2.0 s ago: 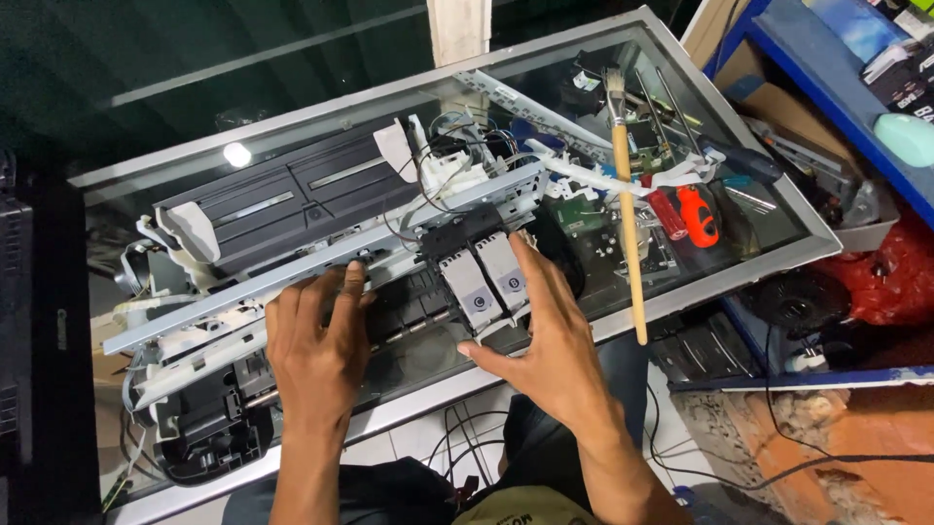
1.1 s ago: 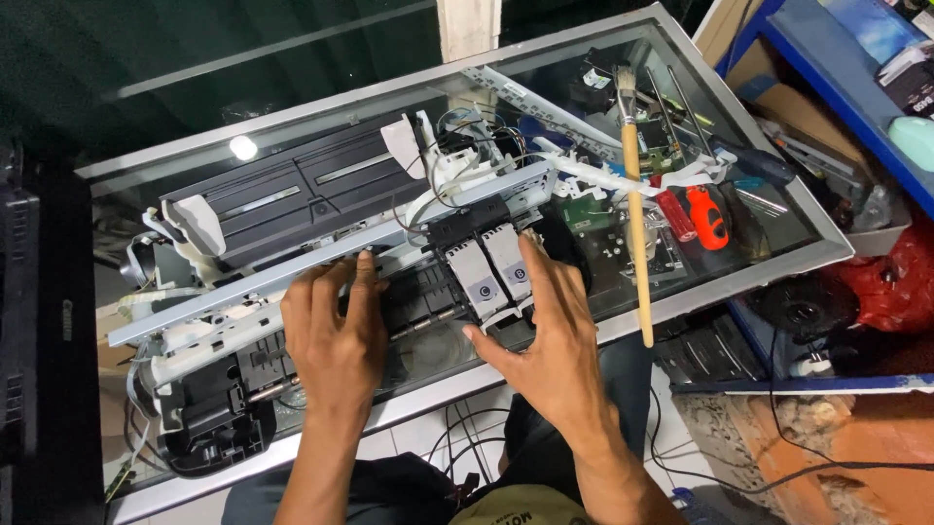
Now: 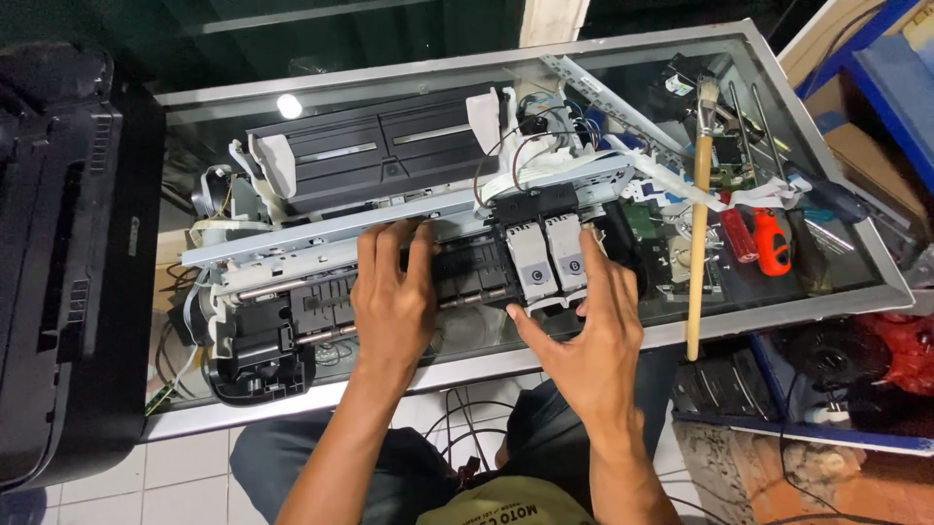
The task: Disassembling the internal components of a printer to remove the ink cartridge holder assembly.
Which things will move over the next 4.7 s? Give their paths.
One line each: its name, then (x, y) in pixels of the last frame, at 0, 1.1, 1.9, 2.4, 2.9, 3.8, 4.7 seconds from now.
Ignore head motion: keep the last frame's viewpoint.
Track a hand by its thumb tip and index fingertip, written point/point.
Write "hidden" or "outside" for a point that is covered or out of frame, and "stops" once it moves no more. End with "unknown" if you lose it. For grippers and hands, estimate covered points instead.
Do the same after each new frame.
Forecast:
left hand: (384, 263)/(421, 226) (411, 274)/(425, 242) (417, 224)/(410, 189) (395, 219)/(409, 190) (365, 249)/(406, 189) (366, 248)/(407, 194) (442, 223)/(420, 185)
right hand: (511, 305)/(587, 234) (509, 299)/(577, 235) (505, 300)/(572, 237) (502, 302)/(573, 235) (509, 301)/(563, 240) (508, 297)/(563, 243) (510, 314)/(582, 240)

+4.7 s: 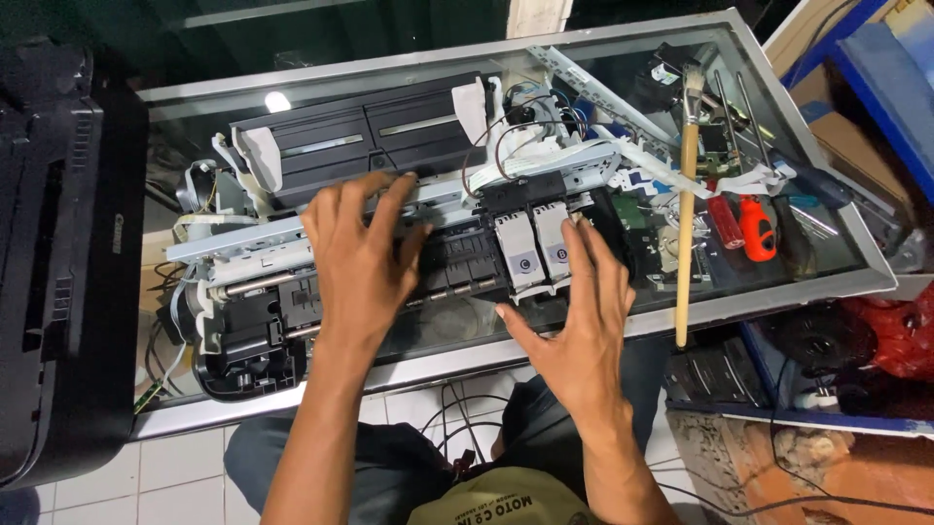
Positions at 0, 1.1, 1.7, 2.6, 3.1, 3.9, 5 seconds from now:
black ink cartridge carriage with grey covers: (530, 239) (529, 233) (526, 229) (503, 243) (514, 243) stops
left hand: (430, 214)/(406, 175) (421, 224)/(435, 169) (424, 221)/(415, 179) (419, 223)/(415, 176) (397, 245)/(399, 174) (400, 235)/(384, 191) (399, 240)/(386, 195)
right hand: (500, 304)/(569, 227) (500, 287)/(555, 235) (496, 284)/(548, 240) (476, 292)/(535, 238) (484, 293)/(537, 248) (478, 293)/(528, 247) (484, 292)/(527, 238)

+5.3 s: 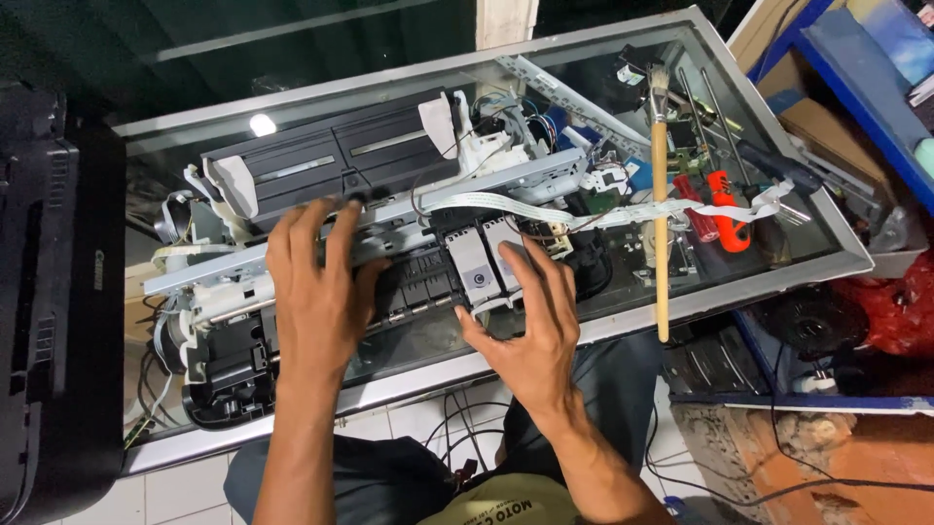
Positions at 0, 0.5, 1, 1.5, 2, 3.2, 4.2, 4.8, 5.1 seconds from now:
white ribbon cable with plastic guide: (584, 222) (584, 222) (584, 222) (569, 214) (567, 72) (577, 170) (553, 133) (531, 75) (493, 69)
thin dark ink tubes: (457, 172) (457, 172) (457, 172) (456, 165) (456, 156) (598, 193) (559, 242) (598, 222) (591, 219)
left hand: (378, 258)/(357, 209) (378, 242)/(363, 248) (380, 252)/(368, 238) (466, 195)/(466, 178) (542, 59)/(538, 88) (589, 178)/(609, 178) (547, 134)/(579, 141) (513, 100)/(529, 79) (436, 80)/(445, 66)
right hand: (466, 302)/(503, 249) (461, 303)/(500, 258) (457, 303)/(495, 265) (454, 304)/(495, 266) (458, 304)/(496, 267) (607, 200)/(607, 186) (588, 255)/(591, 249) (655, 245)/(629, 210) (669, 212)/(663, 236)

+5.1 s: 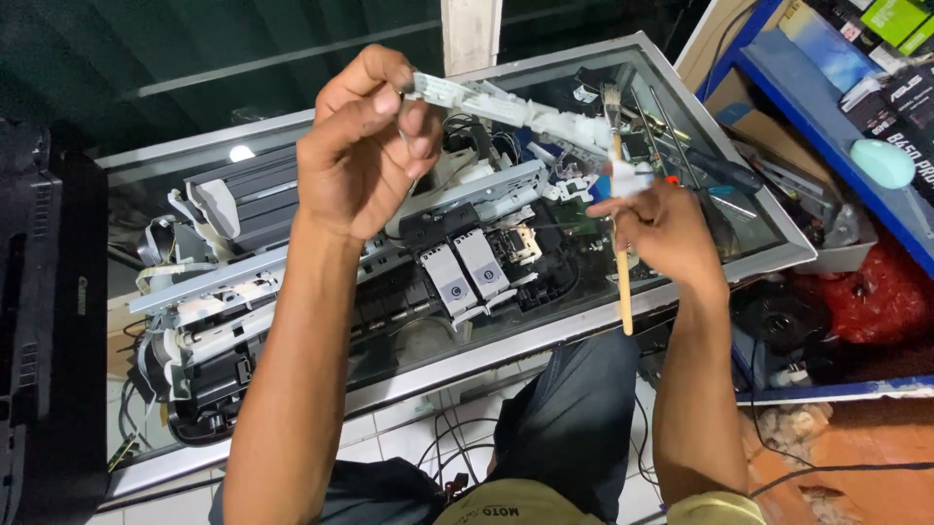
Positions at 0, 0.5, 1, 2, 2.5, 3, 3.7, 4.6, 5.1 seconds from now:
white ribbon cable with plastic guide: (452, 93) (470, 61) (522, 144) (493, 138) (454, 132) (350, 217) (169, 364) (211, 397) (227, 419)
thin dark ink tubes: (555, 225) (536, 242) (512, 243) stops
left hand: (397, 102)/(404, 90) (426, 98)/(431, 67) (498, 180)/(506, 84) (437, 157)/(465, 145) (426, 166)/(450, 119) (403, 182)/(401, 177) (144, 368)/(130, 338) (98, 431)/(172, 400) (115, 449)/(153, 410)
right hand: (625, 216)/(622, 237) (582, 215)/(585, 171) (564, 161)/(567, 104) (468, 160)/(464, 150) (478, 197)/(445, 198) (451, 182)/(451, 188) (537, 172)/(529, 171) (428, 299)/(477, 217) (424, 298)/(485, 196)

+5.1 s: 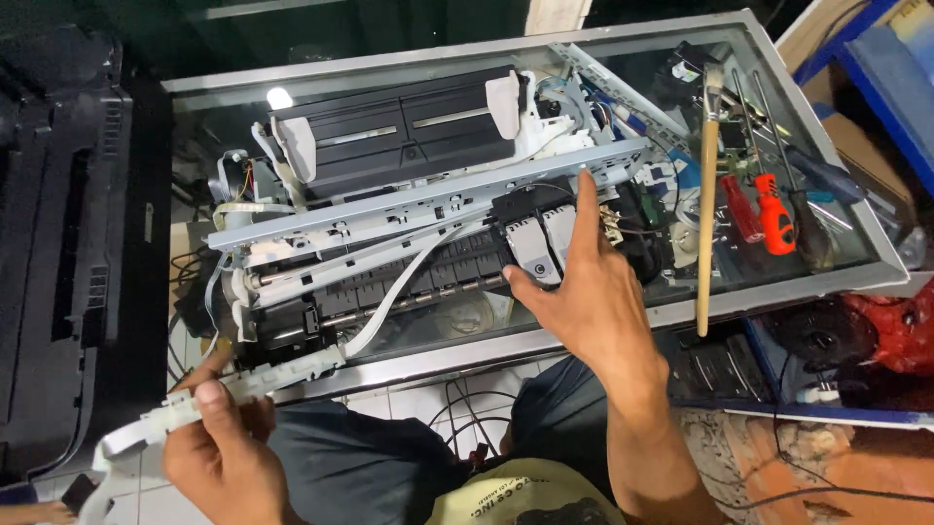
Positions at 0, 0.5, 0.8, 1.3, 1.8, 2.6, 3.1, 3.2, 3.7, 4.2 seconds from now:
black ink cartridge carriage with grey covers: (540, 235) (538, 232) (535, 231) (541, 231) (535, 230) (538, 230) (542, 232) (541, 231) (545, 231) (521, 242)
white ribbon cable with plastic guide: (299, 369) (320, 372) (333, 371) (356, 367) stops
left hand: (199, 386)/(228, 350) (228, 366)/(290, 431) (278, 364)/(322, 404) (366, 286)/(357, 237) (368, 271)/(365, 236) (316, 294)/(391, 230) (346, 291)/(362, 241) (319, 300)/(362, 238) (325, 261)/(346, 256) (277, 298)/(322, 260)
right hand: (512, 272)/(593, 170) (517, 265)/(587, 181) (515, 263)/(584, 182) (521, 265)/(592, 186) (516, 264)/(587, 184) (515, 263)/(587, 186) (520, 264)/(583, 193) (520, 264)/(585, 194) (520, 264)/(587, 191) (496, 277)/(570, 203)

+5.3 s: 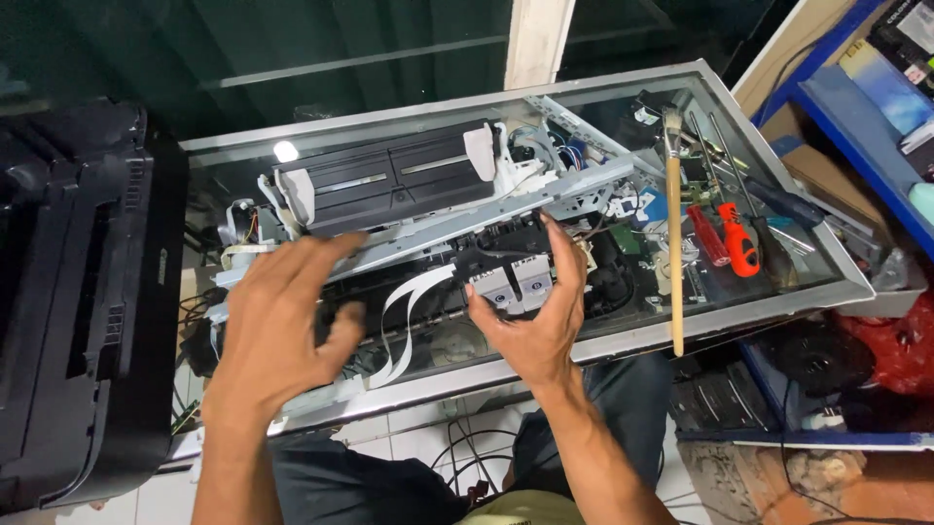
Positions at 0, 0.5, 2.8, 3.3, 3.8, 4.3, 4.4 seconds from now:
black ink cartridge carriage with grey covers: (506, 267) (502, 271) (510, 269) (487, 186) (467, 138) (480, 159) (478, 174)
long perforated metal carriage rail: (423, 241) (404, 270) (402, 276) (369, 189) (343, 138) (352, 157) (349, 162)
white ribbon cable with plastic guide: (347, 391) hidden (457, 389) (484, 377) (419, 348) (414, 360) (414, 365)
thin dark ink tubes: (598, 230) (598, 230) (557, 408) (446, 312) (497, 235) (496, 262) (498, 265)
left hand: (348, 310)/(364, 247) (477, 303)/(458, 220) (502, 287)/(503, 226) (489, 207)/(479, 142) (456, 163)/(450, 105) (448, 194)/(458, 152) (448, 203)/(459, 159)
right hand: (472, 277)/(556, 230) (463, 296)/(536, 244) outside (549, 406)/(513, 418) (629, 342)/(581, 332) (569, 230)/(561, 221) (564, 203)/(566, 176)

